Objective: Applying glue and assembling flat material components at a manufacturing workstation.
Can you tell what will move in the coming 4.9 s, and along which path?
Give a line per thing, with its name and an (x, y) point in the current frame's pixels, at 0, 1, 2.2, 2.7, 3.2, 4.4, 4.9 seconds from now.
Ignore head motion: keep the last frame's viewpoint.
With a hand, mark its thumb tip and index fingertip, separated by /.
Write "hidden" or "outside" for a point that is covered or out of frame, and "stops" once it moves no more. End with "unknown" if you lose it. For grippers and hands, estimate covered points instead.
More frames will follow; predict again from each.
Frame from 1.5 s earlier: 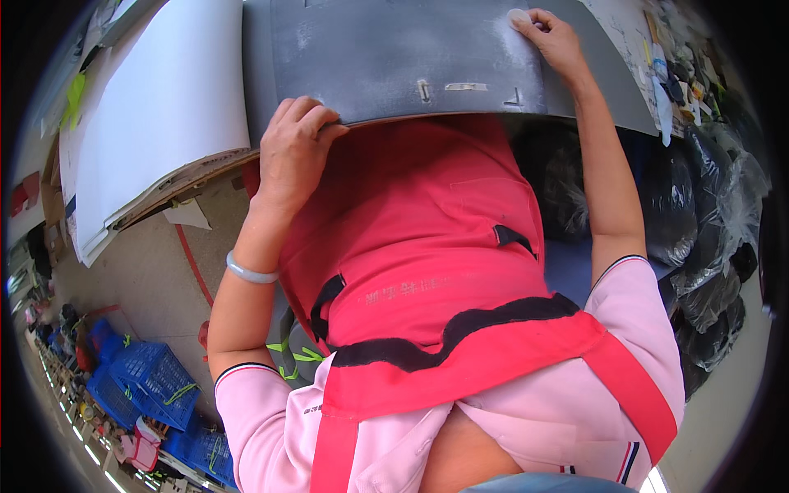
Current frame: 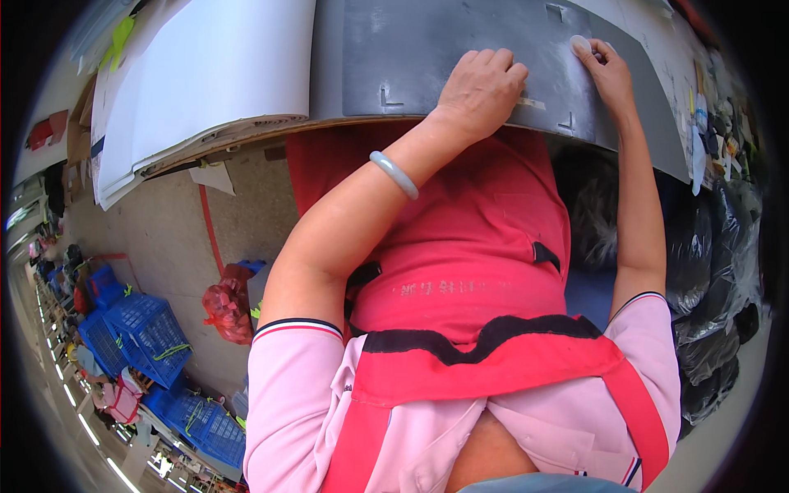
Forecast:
white round chalk: (579, 44) (563, 120) (558, 8) (561, 12) outside (410, 3) (405, 108)
right hand: (575, 45)/(579, 47) (568, 124)/(569, 118) (557, 7)/(563, 9) (568, 8)/(564, 10) outside outside (399, 95)/(407, 91)

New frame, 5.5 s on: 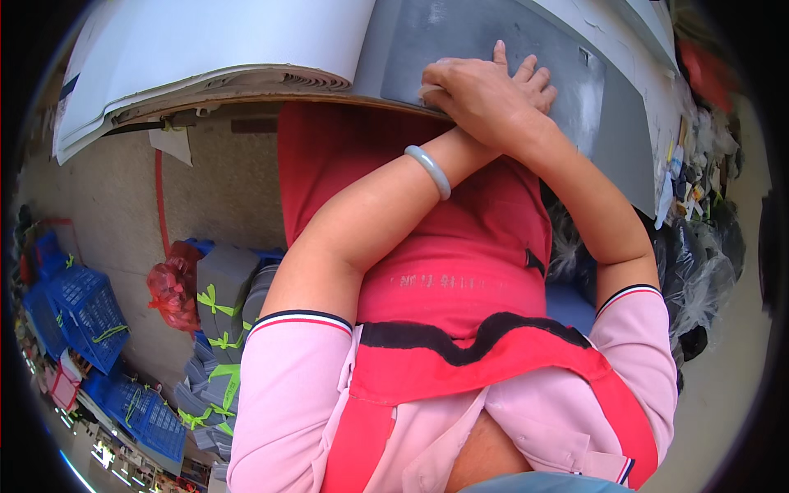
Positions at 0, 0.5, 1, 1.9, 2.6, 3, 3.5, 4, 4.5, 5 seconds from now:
white round chalk: (427, 91) (597, 90) (617, 81) (598, 71) hidden hidden hidden hidden hidden hidden
gray sheet with white backing: (626, 138) (626, 138) (626, 138) (428, 87) (431, 85) (432, 84) (441, 89) (446, 88) (446, 86) (440, 84)
left hand: (545, 109)/(548, 88) (539, 105)/(546, 89) (542, 169)/(558, 163) (520, 147)/(524, 130) (527, 140)/(524, 132) (526, 137)/(524, 130) (544, 149)/(540, 142) (542, 148)/(541, 142) (529, 141)/(529, 136) (523, 139)/(522, 133)
right hand: (434, 92)/(443, 87) (596, 87)/(597, 89) (610, 82)/(603, 78) (602, 72)/(594, 69) (599, 71)/(592, 70) (598, 70)/(592, 69) (598, 70)/(592, 67) (608, 76)/(602, 75) (608, 76)/(601, 75) (598, 70)/(592, 69)

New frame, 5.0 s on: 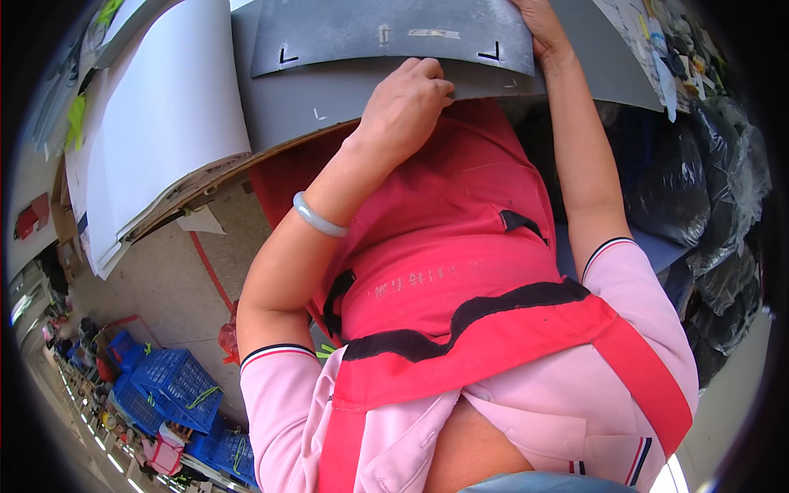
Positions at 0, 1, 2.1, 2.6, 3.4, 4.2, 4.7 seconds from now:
dark gray stencil template: (392, 16) (398, 19) (386, 38) (451, 12) (386, 31) (402, 43) (405, 42)
white round chalk: hidden hidden (548, 17) (572, 22) outside outside outside
gray sheet with white backing: (345, 91) (349, 90) outside (192, 74) (173, 110) stops
left hand: (448, 95)/(446, 90) (439, 98)/(437, 97) (479, 21)/outside (76, 135)/(72, 142) (329, 114)/(318, 98) (346, 120)/(340, 108) (344, 121)/(342, 112)
right hand: outside outside (552, 20)/(544, 15) (575, 25)/(554, 15) outside outside/(510, 6) (506, 0)/(511, 9)

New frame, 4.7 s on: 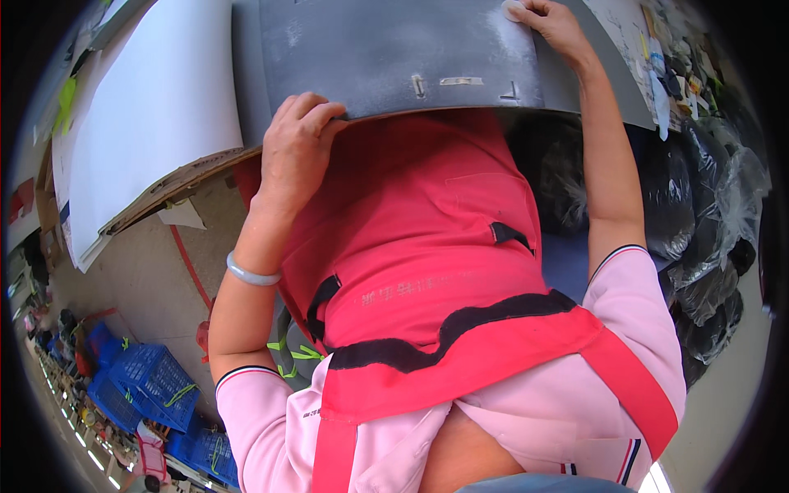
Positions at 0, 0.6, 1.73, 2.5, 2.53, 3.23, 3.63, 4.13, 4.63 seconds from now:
white round chalk: (512, 10) (503, 9) (509, 92) (526, 30) (519, 19) outside outside outside outside
left hand: (339, 121)/(337, 111) (336, 119)/(333, 108) (440, 53)/(446, 30) stops
right hand: (511, 10)/(514, 20) (505, 7)/(511, 15) (511, 93)/(512, 91) (515, 38)/(517, 35) (513, 20)/(516, 18) outside outside outside outside

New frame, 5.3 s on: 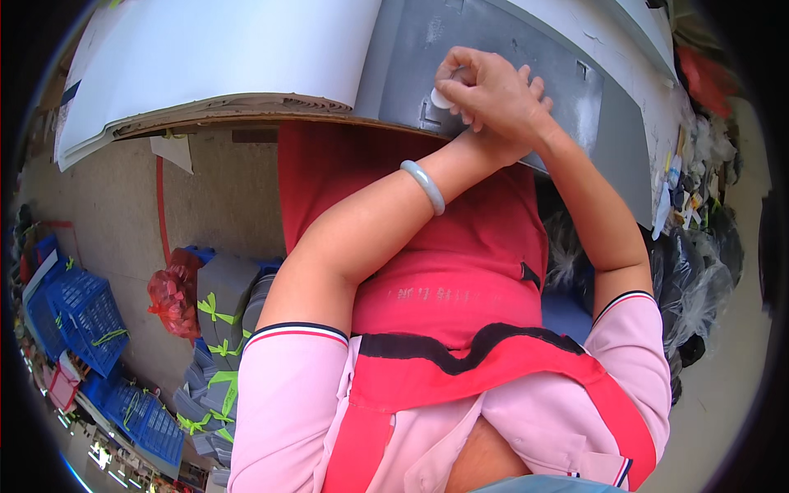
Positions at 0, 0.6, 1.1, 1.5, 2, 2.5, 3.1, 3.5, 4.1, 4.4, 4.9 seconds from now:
dark gray stencil template: (493, 59) (493, 59) (493, 59) (480, 74) (495, 74) (518, 75) (550, 78) (560, 70) (532, 74) (534, 73) (494, 75)
white round chalk: (441, 97) (436, 113) (509, 73) (597, 102) (594, 111) (674, 158) (660, 138) (663, 152) (620, 146) (621, 139) (595, 98)
gray sheet with white backing: (626, 148) (626, 148) (626, 148) (626, 148) (626, 148) (398, 116) (417, 77) (441, 79) outside (241, 17) (275, 8)
left hand: (543, 123)/(549, 98) (540, 126)/(546, 99) (534, 112)/(546, 90) (533, 113)/(538, 98) (542, 164)/(556, 158) (505, 164)/(513, 151) (513, 150)/(519, 143) (600, 155)/(614, 140) unknown
right hand: (442, 80)/(444, 84) (438, 111)/(439, 102) (510, 76)/(510, 70) (594, 99)/(594, 101) (594, 116)/(588, 112) (670, 165)/(671, 149) (659, 152)/(656, 137) (661, 153)/(655, 132) (622, 151)/(610, 129) (624, 141)/(610, 123) (594, 101)/(588, 101)

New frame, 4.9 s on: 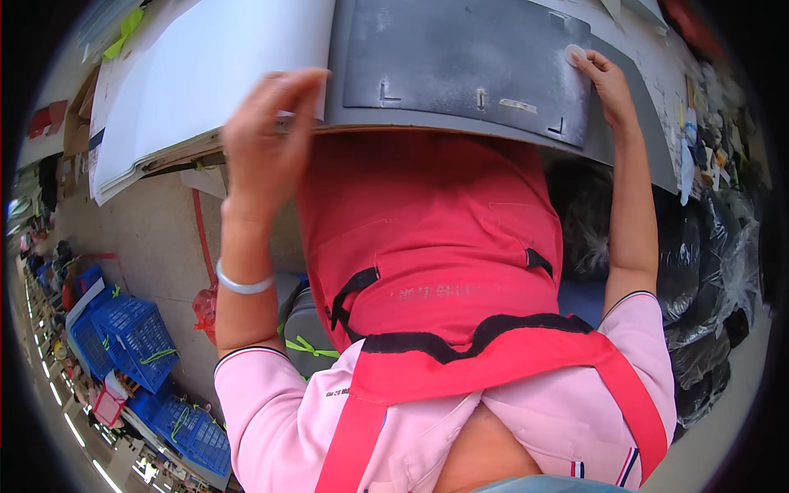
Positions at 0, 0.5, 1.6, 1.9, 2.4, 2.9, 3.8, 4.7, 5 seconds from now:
white round chalk: (574, 54) (571, 53) (561, 54) (572, 58) (566, 126) (566, 134) (581, 113) (555, 24) (556, 28)
left hand: (313, 94)/(319, 72) (406, 130)/(406, 114) (413, 126)/(409, 111) (508, 102)/(502, 96) (500, 93)/(512, 76) (503, 98)/(510, 80) (500, 94)/(510, 76) (501, 100)/(509, 82) (501, 100)/(509, 82)
right hand: (573, 57)/(570, 59) (570, 56)/(569, 61) (565, 58)/(568, 65) (567, 60)/(567, 59) (565, 129)/(564, 124) (565, 136)/(567, 132) (579, 112)/(579, 104) (551, 23)/(555, 23) (552, 21)/(555, 21)

